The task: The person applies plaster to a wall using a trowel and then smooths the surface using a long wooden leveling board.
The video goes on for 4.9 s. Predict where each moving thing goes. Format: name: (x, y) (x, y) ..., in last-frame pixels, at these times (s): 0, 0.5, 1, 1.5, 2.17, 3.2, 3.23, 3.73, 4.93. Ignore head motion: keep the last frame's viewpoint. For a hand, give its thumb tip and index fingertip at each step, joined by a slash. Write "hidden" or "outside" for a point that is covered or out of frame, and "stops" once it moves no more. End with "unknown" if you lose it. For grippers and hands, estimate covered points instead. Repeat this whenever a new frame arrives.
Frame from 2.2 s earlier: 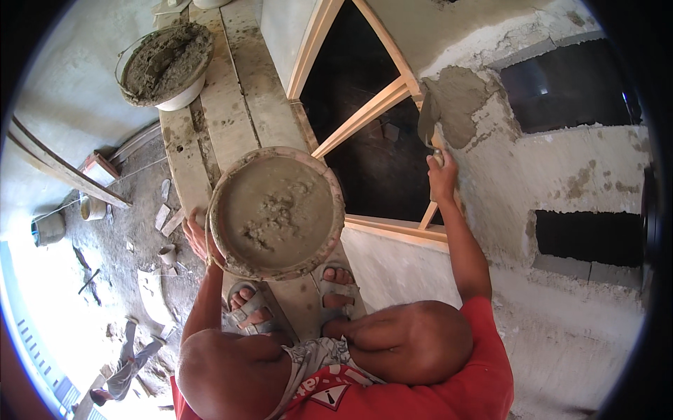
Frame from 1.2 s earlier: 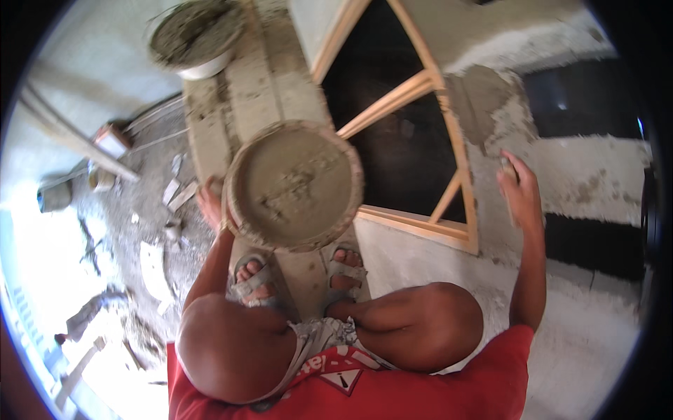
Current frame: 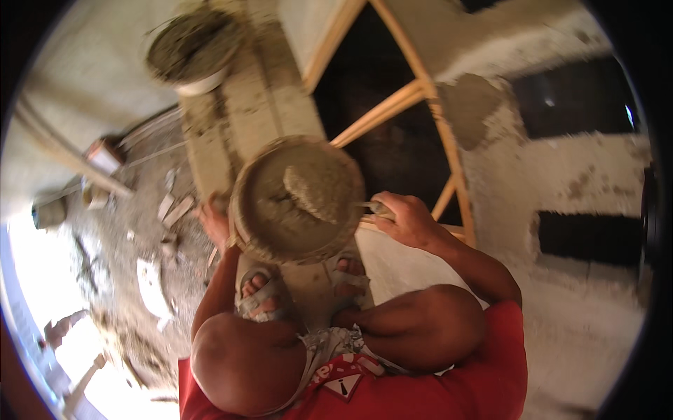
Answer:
steel trowel with wooden handle: (334, 199) (475, 152) (454, 173) (331, 216) (334, 211) (472, 203) (457, 197) (451, 171) (534, 165)
right hand: (377, 221)/(378, 200) (500, 192)/(495, 172) (488, 213)/(486, 191) (362, 222)/(350, 207) (378, 230)/(371, 211) (484, 227)/(487, 213) (475, 226)/(478, 213) (455, 201)/(460, 191) (537, 204)/(540, 189)

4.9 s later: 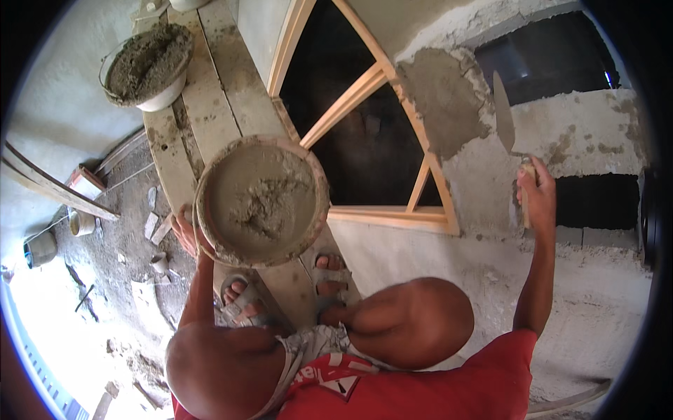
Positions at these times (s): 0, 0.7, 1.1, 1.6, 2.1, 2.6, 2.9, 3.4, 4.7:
steel trowel with wooden handle: (508, 131) (283, 190) (291, 204) (373, 206) (530, 180) (426, 193) (429, 178) (456, 207) (317, 174)
right hand: (517, 173)/(518, 156) (318, 198)/(309, 187) (336, 215)/(330, 196) (420, 243)/(423, 216) (534, 220)/(537, 205) (437, 222)/(443, 209) (434, 207)/(438, 199) (456, 236)/(467, 224) (364, 185)/(355, 174)

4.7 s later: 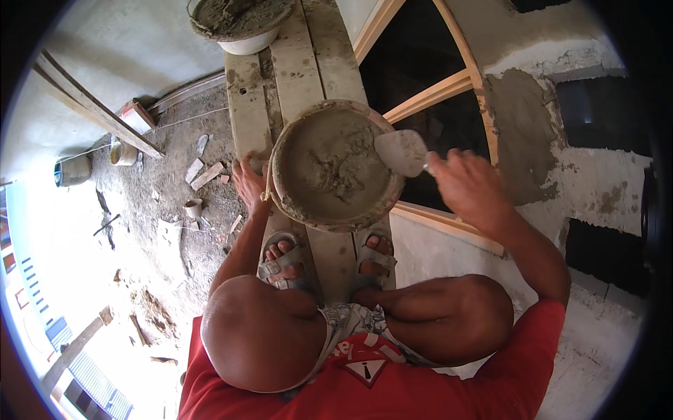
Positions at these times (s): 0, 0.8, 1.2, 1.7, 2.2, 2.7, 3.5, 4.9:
steel trowel with wooden handle: (405, 154) (352, 176) (435, 184) (603, 218) (432, 192) (356, 171) (455, 129) (508, 115)
right hand: (446, 177)/(440, 164) (403, 206)/(401, 185) (469, 236)/(479, 207) (594, 259)/(598, 248) (487, 228)/(483, 205) (389, 190)/(383, 172) (487, 189)/(498, 159) (499, 142)/(506, 139)

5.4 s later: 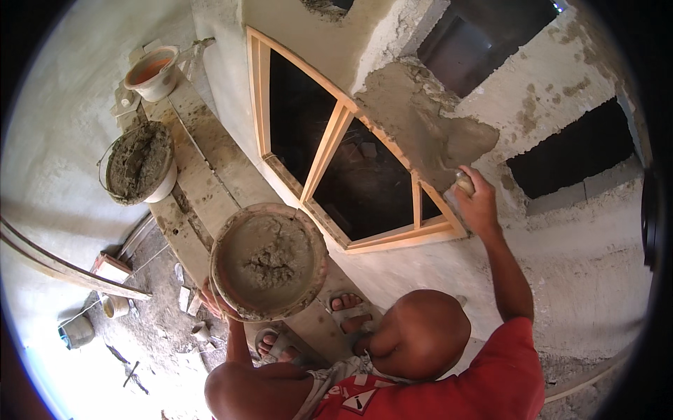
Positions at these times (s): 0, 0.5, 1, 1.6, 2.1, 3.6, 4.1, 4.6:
steel trowel with wooden handle: (442, 166) (481, 139) (333, 249) (291, 249) (293, 269) (344, 234) (305, 265) (312, 255)
round bucket of smooth wet plaster: (268, 262) (268, 262) (268, 262) (272, 259) (270, 261) (275, 261) (285, 259) (277, 260)
left hand: (223, 280)/(207, 279) (224, 280)/(208, 279) (217, 285)/(204, 284) (216, 293)/(226, 284) (230, 297)/(228, 287) (241, 296)/(235, 283) (252, 292)/(246, 285) (231, 289)/(225, 272)
right hand: (457, 188)/(462, 168) (491, 166)/(485, 149) (388, 248)/(378, 235) (319, 250)/(310, 241) (333, 271)/(321, 255) (403, 244)/(387, 229) (344, 269)/(335, 252) (365, 268)/(360, 248)

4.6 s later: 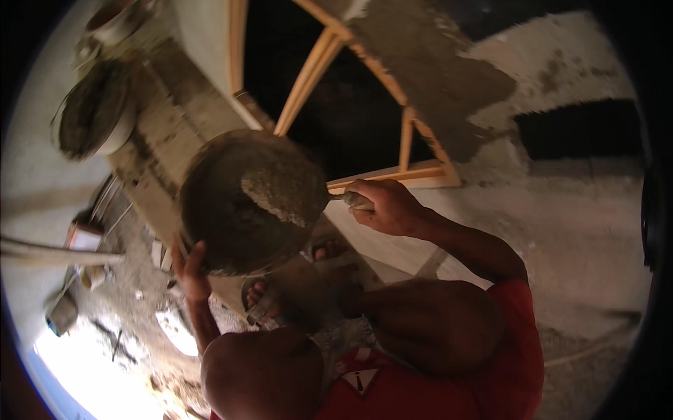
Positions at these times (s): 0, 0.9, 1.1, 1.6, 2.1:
steel trowel with wooden handle: (298, 196) (524, 158) (404, 193) (473, 171) (510, 139)
right hand: (361, 214)/(355, 190) (537, 195)/(532, 172) (462, 214)/(454, 188) (502, 191)/(499, 179) (514, 169)/(517, 153)

